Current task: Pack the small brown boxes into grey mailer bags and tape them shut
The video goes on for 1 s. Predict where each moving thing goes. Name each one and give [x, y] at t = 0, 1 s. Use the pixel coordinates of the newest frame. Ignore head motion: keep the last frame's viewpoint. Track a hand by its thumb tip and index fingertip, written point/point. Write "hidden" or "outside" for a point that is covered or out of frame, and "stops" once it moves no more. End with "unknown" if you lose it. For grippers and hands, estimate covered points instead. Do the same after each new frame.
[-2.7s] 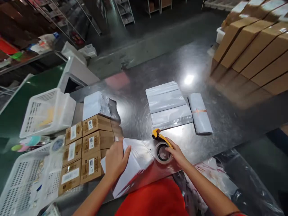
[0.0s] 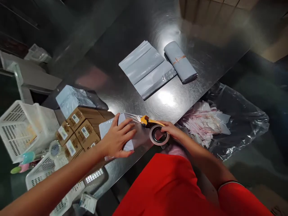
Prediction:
grey wrapped parcel: [116, 136] [126, 122]
left hand: [134, 151]/[138, 134] [147, 131]/[144, 119]
right hand: [161, 130]/[152, 122] [168, 131]/[160, 119]

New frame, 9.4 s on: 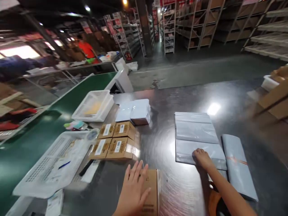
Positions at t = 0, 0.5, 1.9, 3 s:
small brown box: [146, 192] [147, 184] [143, 188] hidden
grey mailer bag: [197, 139] [192, 129] [115, 57] [130, 177]
left hand: [149, 186]/[149, 166] [138, 178]/[141, 178] [128, 141]/[131, 134] outside
right hand: [198, 156]/[193, 156] [196, 129]/[196, 132] [163, 135]/[158, 131] outside

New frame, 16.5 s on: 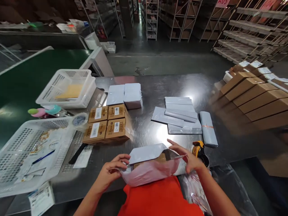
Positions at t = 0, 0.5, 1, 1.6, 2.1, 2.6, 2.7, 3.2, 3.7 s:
grey mailer bag: [150, 167] [149, 168] [146, 166] [148, 166] [148, 167] [149, 167] [149, 167] [150, 166] [142, 170]
left hand: [123, 173]/[127, 170] [122, 169]/[125, 172] [116, 158]/[120, 160] [121, 162]/[124, 162] [118, 165]/[120, 167] [117, 163]/[120, 166] [119, 161]/[121, 165] [123, 158]/[123, 163] [122, 156]/[125, 161]
right hand: [186, 173]/[169, 147] [175, 157]/[169, 160] [172, 149]/[170, 152] [175, 149]/[172, 153] [179, 153]/[175, 155] [180, 150]/[176, 155] [179, 148]/[176, 154] [173, 148]/[172, 152] [122, 152]/[124, 151]

